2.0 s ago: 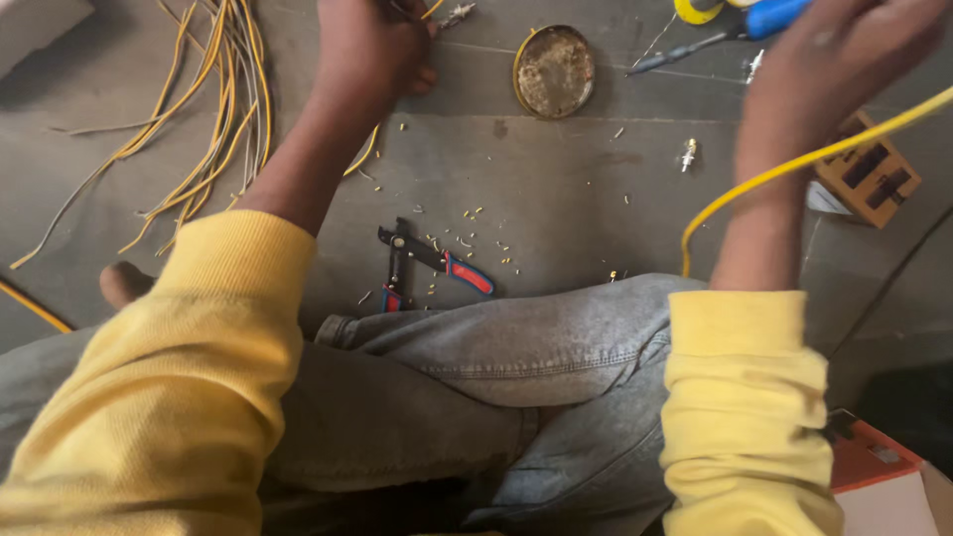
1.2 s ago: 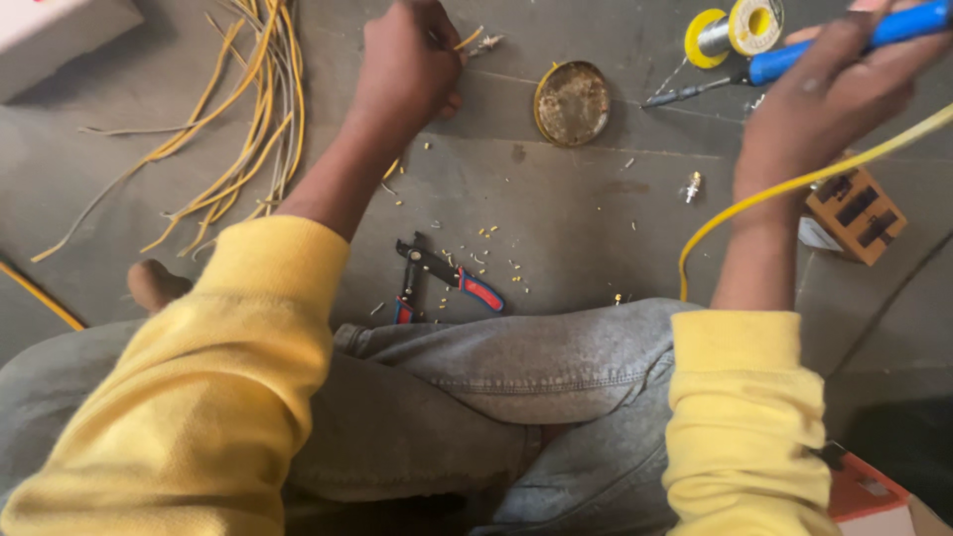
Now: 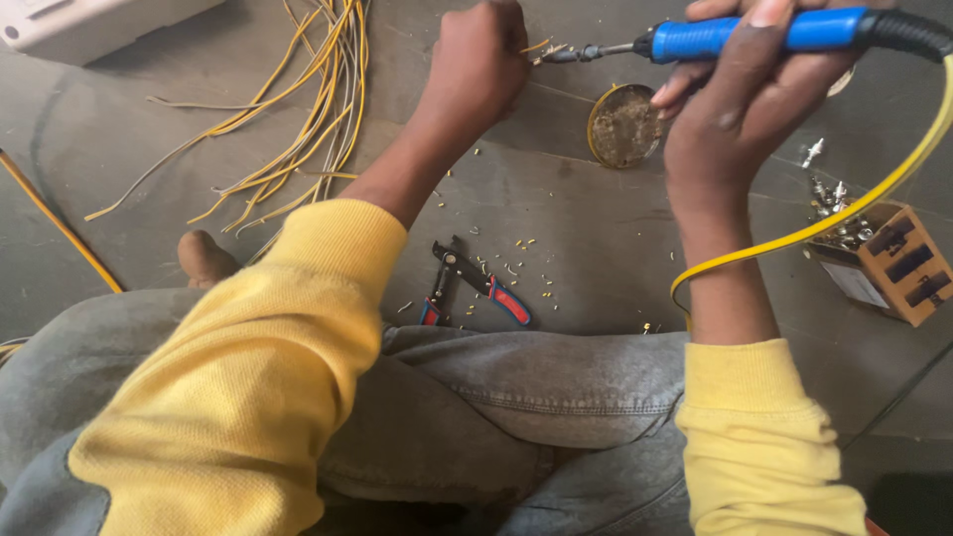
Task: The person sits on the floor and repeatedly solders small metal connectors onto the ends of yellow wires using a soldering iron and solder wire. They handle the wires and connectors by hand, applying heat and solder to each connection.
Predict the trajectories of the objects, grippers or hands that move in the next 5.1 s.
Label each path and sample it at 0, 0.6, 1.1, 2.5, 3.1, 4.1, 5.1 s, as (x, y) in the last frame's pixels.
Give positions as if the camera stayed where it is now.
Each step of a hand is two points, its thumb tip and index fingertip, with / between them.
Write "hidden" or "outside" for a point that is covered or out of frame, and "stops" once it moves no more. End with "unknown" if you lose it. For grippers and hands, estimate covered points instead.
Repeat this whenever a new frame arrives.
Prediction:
blue soldering iron: (730, 37) (685, 48) (665, 65) (647, 91) (664, 81) (893, 91) (867, 55)
right hand: (769, 9)/outside (687, 21)/(694, 28) (666, 48)/(683, 41) (636, 82)/(671, 65) (671, 71)/(699, 56) outside/(937, 67) (951, 40)/(913, 41)

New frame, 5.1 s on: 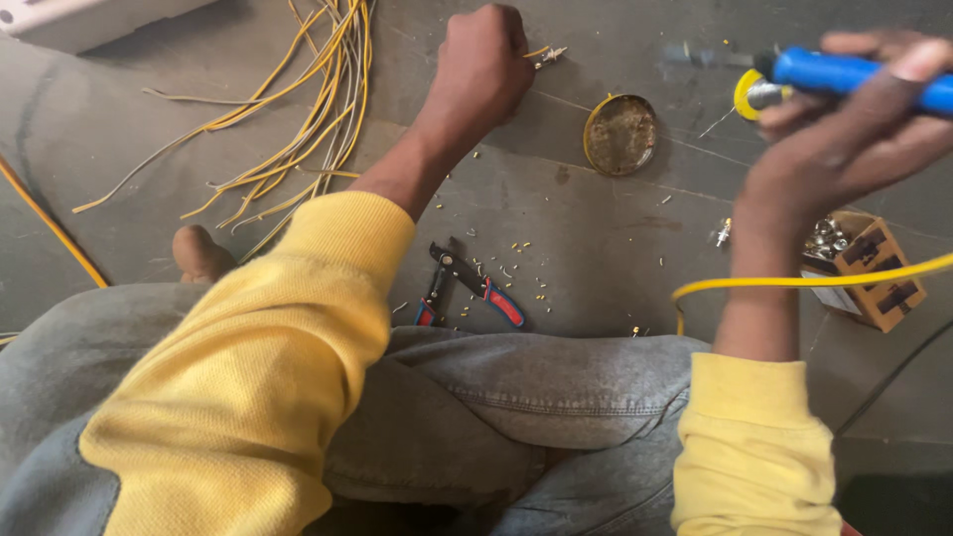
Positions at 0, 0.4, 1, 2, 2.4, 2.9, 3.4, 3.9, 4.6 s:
blue soldering iron: (841, 74) (636, 81) (599, 50) (597, 55) (627, 61) (783, 21) (695, 50) (678, 65) (672, 81)
left hand: (511, 56)/(517, 49) (509, 50)/(512, 48) (509, 55)/(511, 55) (517, 43)/(521, 45) (517, 44)/(521, 30) (513, 43)/(523, 33) (514, 44)/(518, 28) (519, 50)/(518, 39) (516, 51)/(511, 41)
right hand: (917, 64)/(882, 63) (616, 45)/(609, 28) (555, 71)/(564, 51) (562, 74)/(563, 52) (598, 44)/(604, 30) outside/(808, 4) (684, 25)/(683, 35) (656, 65)/(656, 62) (648, 76)/(647, 66)

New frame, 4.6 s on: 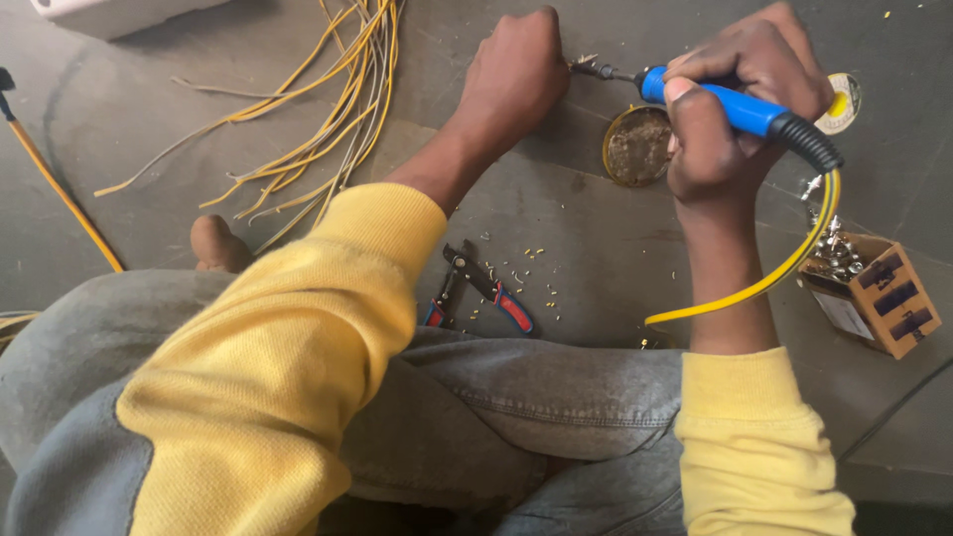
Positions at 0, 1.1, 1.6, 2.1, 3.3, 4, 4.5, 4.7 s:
blue soldering iron: (707, 101) (727, 104) (667, 129) (680, 123) (740, 51) (675, 65) (713, 55) (713, 55)
yellow and grey wire piece: (570, 64) (567, 69) (566, 73) (566, 74) (567, 75) (569, 68) (711, 44) (919, 108)
small metal connector: (585, 63) (581, 65) (580, 71) (579, 72) (580, 72) (582, 63) (749, 45) outside
left hand: (545, 59)/(541, 49) (545, 65)/(540, 56) (546, 73)/(537, 62) (543, 75)/(538, 62) (542, 74)/(540, 67) (548, 63)/(543, 56) (700, 27)/(680, 23) (919, 116)/(907, 83)
right hand: (684, 95)/(683, 85) (706, 98)/(703, 93) (639, 120)/(648, 105) (651, 117)/(657, 101) (714, 52)/(733, 29) (688, 60)/(681, 42) (751, 62)/outside (914, 142)/outside

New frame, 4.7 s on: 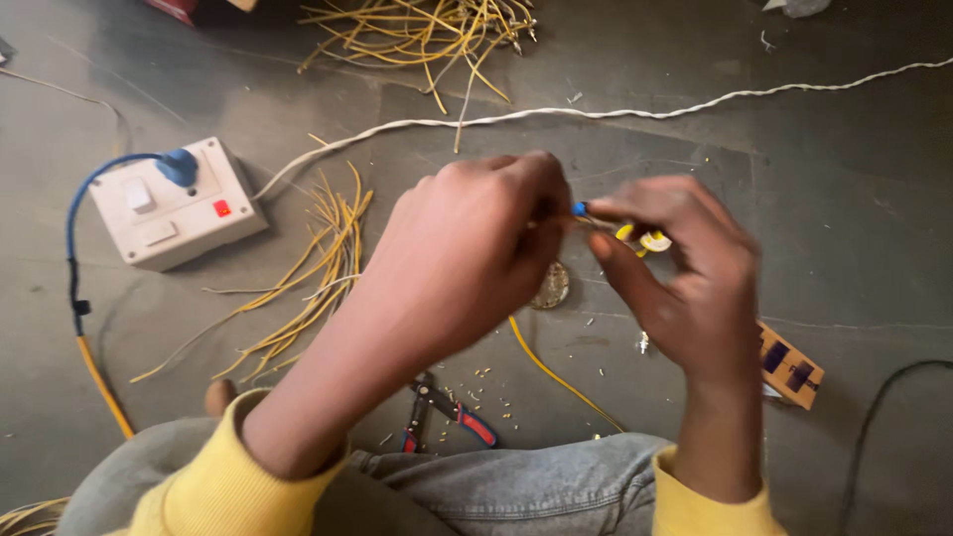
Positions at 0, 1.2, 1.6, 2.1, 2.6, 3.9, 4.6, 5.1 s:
yellow and grey wire piece: (554, 222) (617, 290) (537, 280) hidden hidden hidden hidden hidden
small metal connector: (587, 223) (689, 306) (620, 278) hidden hidden hidden hidden hidden
yellow and grey wire piece: hidden hidden hidden hidden (332, 119) (301, 304) (367, 478) (384, 452)
left hand: (553, 225)/(546, 213) (652, 326)/(638, 293) (522, 152)/(477, 131) (275, 32)/(255, 75) (360, 154)/(360, 142) (293, 336)/(305, 294) (346, 506)/(372, 443) (383, 457)/(380, 441)
right hand: (590, 235)/(607, 204) (685, 317)/(720, 300) (635, 291)/(651, 269) (656, 161)/(662, 153) (547, 250)/(548, 243) (511, 372)/(513, 364) (523, 390)/(524, 380) (518, 399)/(522, 388)

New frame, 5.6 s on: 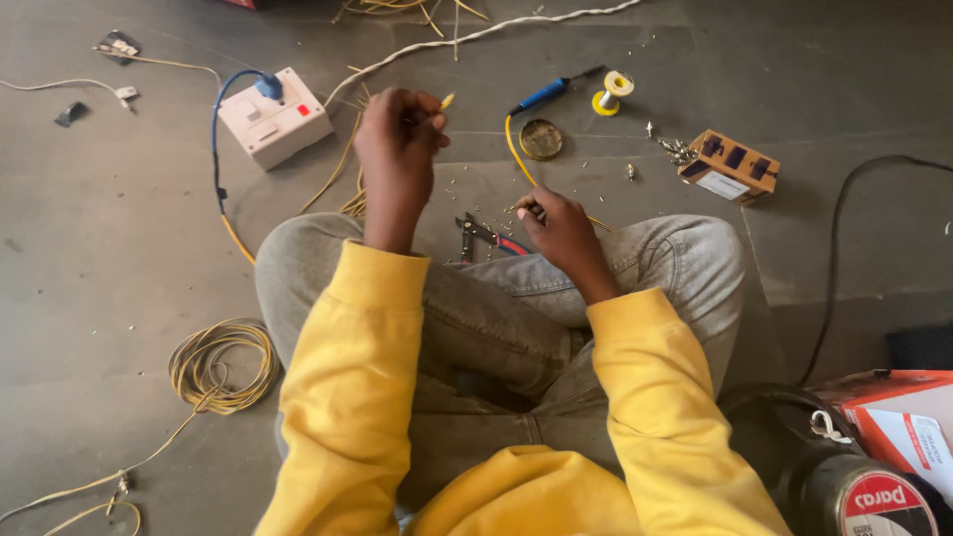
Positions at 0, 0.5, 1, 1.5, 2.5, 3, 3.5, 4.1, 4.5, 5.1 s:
yellow and grey wire piece: (444, 104) (471, 94) (457, 109) (497, 131) (513, 123) (516, 126) (508, 107) (510, 112) (510, 118) (477, 152)
small metal connector: (630, 171) (630, 171) (600, 150) (562, 123) (532, 129) (536, 137) (546, 121) (543, 125) (540, 126) (507, 175)
left hand: (438, 119)/(429, 110) (464, 98)/(460, 92) (453, 120)/(455, 117) (511, 143)/(493, 129) (524, 134)/(524, 119) (524, 137)/(526, 125) (518, 113)/(513, 105) (523, 115)/(506, 120) (521, 125)/(509, 120) (476, 153)/(472, 152)
right hand: (519, 212)/(523, 206) (562, 169)/(561, 174) (628, 189)/(645, 191) (564, 133)/(569, 124) (542, 133)/(547, 122) (543, 142)/(548, 130) (555, 128)/(559, 120) (553, 131)/(557, 122) (549, 132)/(554, 122) (511, 179)/(517, 169)

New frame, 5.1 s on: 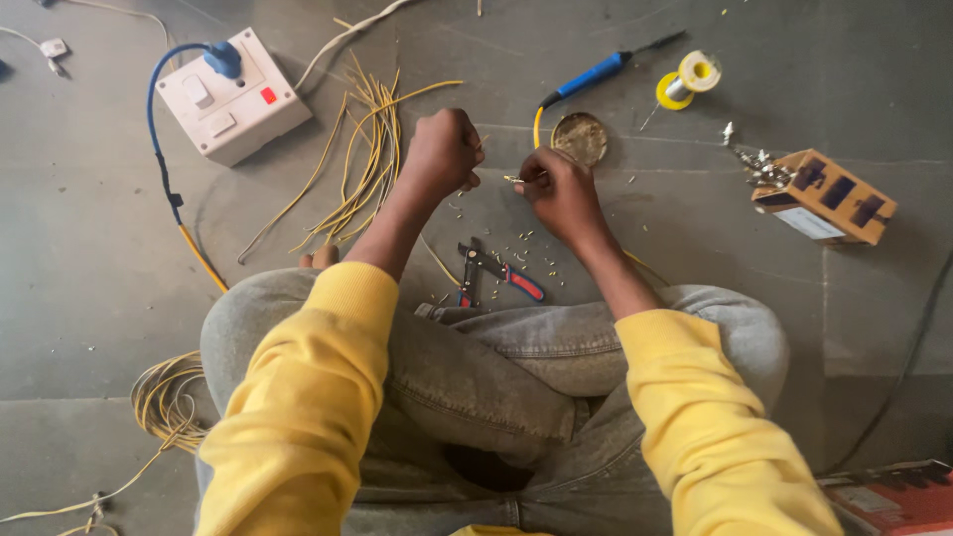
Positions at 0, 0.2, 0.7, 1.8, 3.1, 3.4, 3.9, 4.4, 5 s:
blue soldering iron: (596, 73) (596, 73) (596, 73) (571, 74) (746, 90) (748, 90) (752, 93) (726, 100) (553, 139)
yellow and grey wire piece: (479, 146) (489, 157) (498, 165) (507, 168) stops
left hand: (478, 147)/(473, 146) (484, 164)/(484, 161) (495, 171)/(490, 170) (491, 165)/(485, 163) (498, 169)/(489, 175) (495, 170)/(487, 175) (499, 174)/(490, 179) (500, 183)/(484, 177) (489, 174)/(486, 164)
right hand: (520, 186)/(529, 175) (522, 181)/(520, 167) (520, 173)/(515, 163) (591, 90)/(576, 66) (779, 72)/(788, 72) (778, 75)/(784, 80) (784, 76)/(794, 73) (778, 78)/(769, 86) (581, 117)/(595, 120)

